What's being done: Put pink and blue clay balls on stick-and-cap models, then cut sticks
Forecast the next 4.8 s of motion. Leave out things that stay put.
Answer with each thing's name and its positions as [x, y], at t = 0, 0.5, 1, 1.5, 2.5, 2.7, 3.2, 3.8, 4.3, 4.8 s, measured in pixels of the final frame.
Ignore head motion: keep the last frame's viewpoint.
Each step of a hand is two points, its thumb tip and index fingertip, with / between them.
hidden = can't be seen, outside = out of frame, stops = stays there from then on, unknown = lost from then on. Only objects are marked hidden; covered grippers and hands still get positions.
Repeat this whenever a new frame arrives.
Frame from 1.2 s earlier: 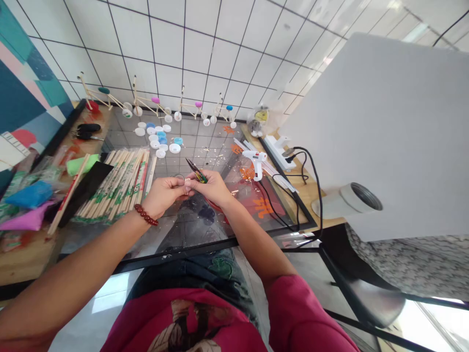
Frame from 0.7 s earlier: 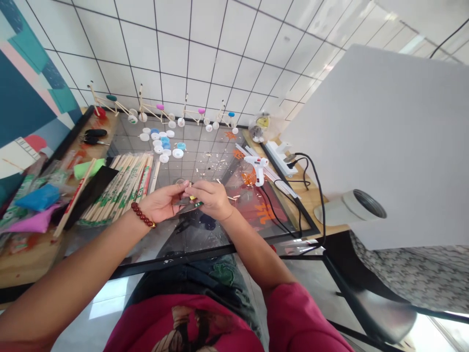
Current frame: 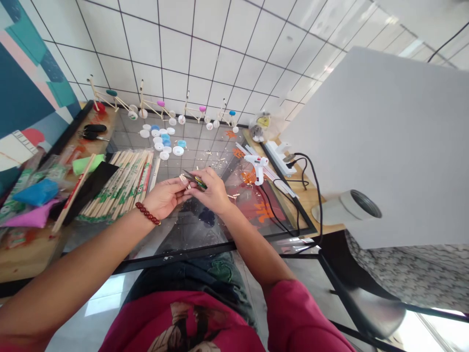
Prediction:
short wooden stick piece: [184, 182] [186, 184] [192, 190] [188, 186] [184, 182] [185, 182] [184, 183] [184, 184] [184, 185] [186, 181]
left hand: [188, 183]/[189, 183] [191, 184]/[191, 185] [196, 191]/[198, 191] [195, 186]/[193, 188] [186, 184]/[193, 182] [185, 183]/[192, 183] [182, 184]/[193, 187] [183, 184]/[193, 189] [184, 185]/[193, 192] [190, 184]/[192, 187]
right hand: [186, 190]/[187, 175] [187, 192]/[189, 168] [191, 182]/[192, 183] [188, 195]/[186, 172] [191, 185]/[192, 183] [191, 184]/[193, 185] [194, 186]/[198, 192] [193, 186]/[197, 191] [194, 187]/[199, 194] [196, 180]/[195, 182]

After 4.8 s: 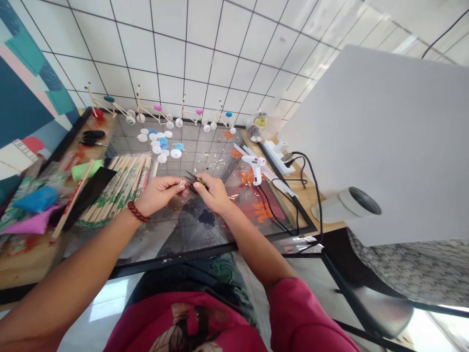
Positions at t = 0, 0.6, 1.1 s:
right hand: [193, 183]/[192, 184] [189, 190]/[193, 195] [193, 179]/[197, 174]

